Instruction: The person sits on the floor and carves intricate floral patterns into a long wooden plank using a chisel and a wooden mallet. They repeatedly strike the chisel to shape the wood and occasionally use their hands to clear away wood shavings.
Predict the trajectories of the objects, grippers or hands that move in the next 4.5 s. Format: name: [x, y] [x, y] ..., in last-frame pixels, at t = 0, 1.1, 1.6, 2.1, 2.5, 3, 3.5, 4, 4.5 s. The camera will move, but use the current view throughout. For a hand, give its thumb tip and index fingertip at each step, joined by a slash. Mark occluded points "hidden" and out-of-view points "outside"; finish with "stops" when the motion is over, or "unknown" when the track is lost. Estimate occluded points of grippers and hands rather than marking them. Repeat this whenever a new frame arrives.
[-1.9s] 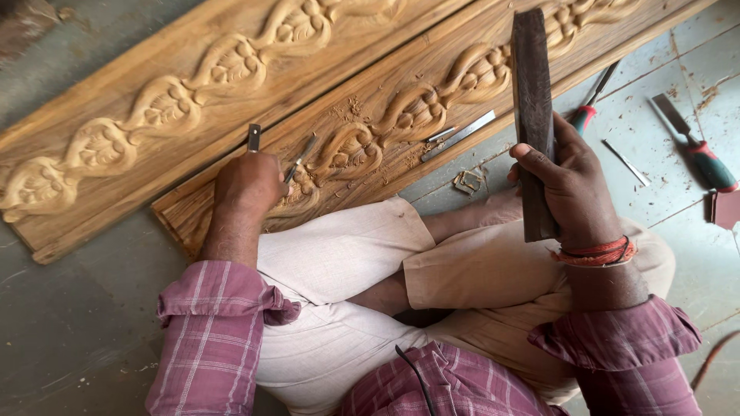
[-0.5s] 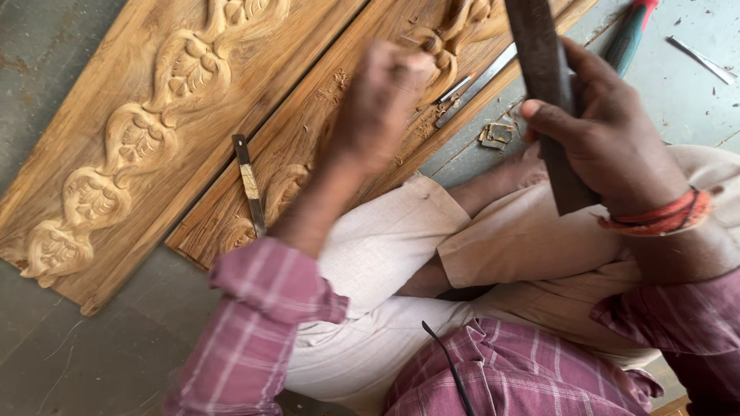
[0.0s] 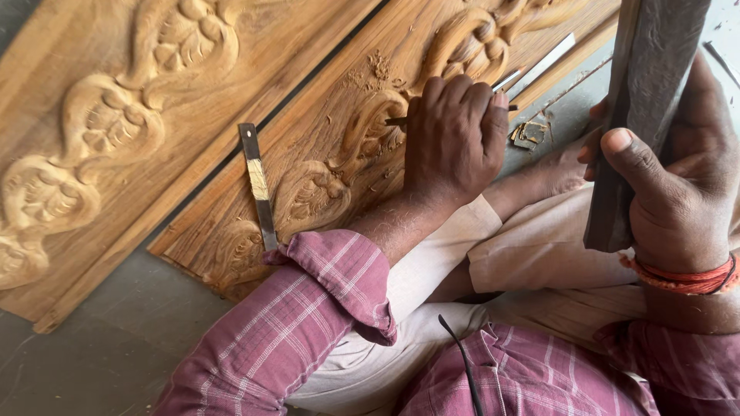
dark wooden mallet block: [642, 98] [571, 112] [535, 112] [571, 123] [631, 149] outside outside outside [700, 107]
thin steel carving chisel: [449, 116] [440, 119] [429, 132] [372, 117] [424, 85] [339, 108] [265, 128] [279, 135] [290, 140]
left hand: [502, 97]/[484, 119] [479, 104]/[468, 122] [475, 117]/[456, 143] [334, 66]/[369, 101] [424, 89]/[434, 81] [312, 149]/[314, 158] [270, 137]/[274, 116] [412, 127]/[407, 105] [297, 132]/[266, 126]
right hand: [609, 135]/[660, 57] [513, 195]/[597, 128] [495, 209]/[567, 144] [533, 194]/[616, 124] [588, 199]/[684, 120] outside outside outside [653, 246]/[684, 128]

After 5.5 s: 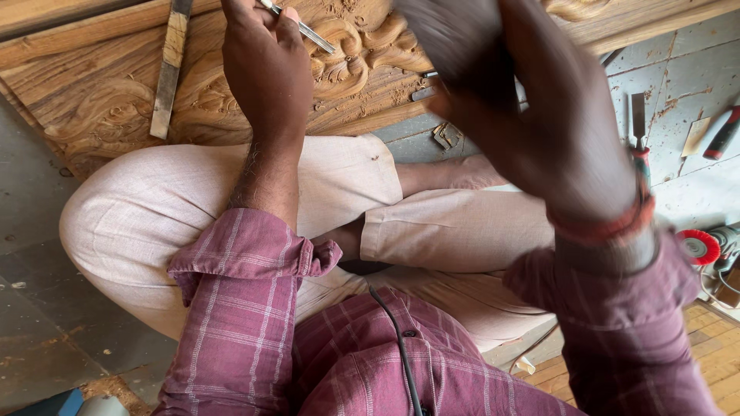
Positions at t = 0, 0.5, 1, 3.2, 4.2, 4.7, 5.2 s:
thin steel carving chisel: [297, 24] [307, 32] [308, 31] [305, 45] [317, 46] [313, 43] [312, 41]
left hand: [289, 7]/[266, 2] [289, 11]/[275, 14] [291, 12]/[276, 18] [276, 29]/[265, 33] [288, 33]/[277, 32] [287, 29]/[266, 25] [288, 20]/[270, 24]
right hand: [441, 105]/[467, 30] [411, 41]/[404, 39] [411, 27]/[407, 23] [410, 55]/[396, 44] [449, 61]/[421, 56] [439, 64]/[411, 57] [422, 74]/[399, 59]

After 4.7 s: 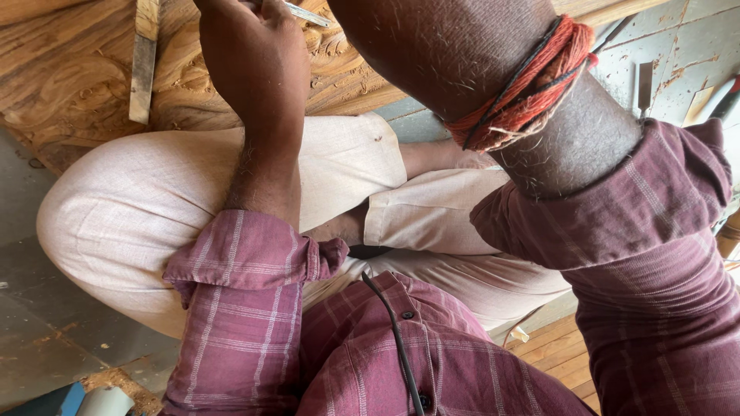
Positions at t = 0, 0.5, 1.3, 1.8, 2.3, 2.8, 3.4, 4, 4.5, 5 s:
dark wooden mallet block: hidden hidden hidden [481, 7] [595, 17] outside outside stops
thin steel carving chisel: [296, 12] [294, 8] [304, 13] outside outside outside outside outside outside [248, 68]
left hand: outside outside outside/[250, 6] outside [298, 28]/[298, 6] [258, 35]/[246, 16] [262, 31]/[252, 12] [252, 32]/[231, 21] [238, 10]/[211, 9] outside
right hand: [437, 28]/[406, 22] [418, 40]/[392, 25] [462, 9]/[426, 2] [456, 36]/outside [550, 19]/[551, 28] outside [499, 17]/[500, 11] [501, 14]/[509, 14] [503, 34]/[495, 32] [445, 83]/[448, 94]

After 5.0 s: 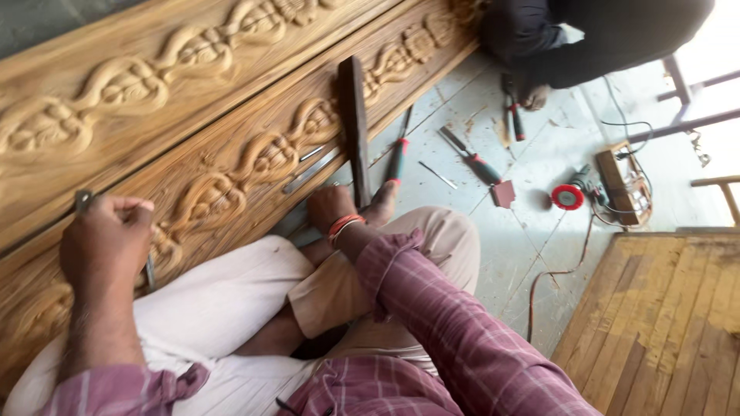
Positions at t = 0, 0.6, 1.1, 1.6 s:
left hand: [143, 206]/[132, 210] [116, 169]/[105, 171] [116, 157]/[103, 157] [122, 160]/[116, 161]
right hand: [313, 204]/[320, 210] [251, 170]/[247, 165] [198, 191]/[197, 190] [196, 186]/[187, 192]

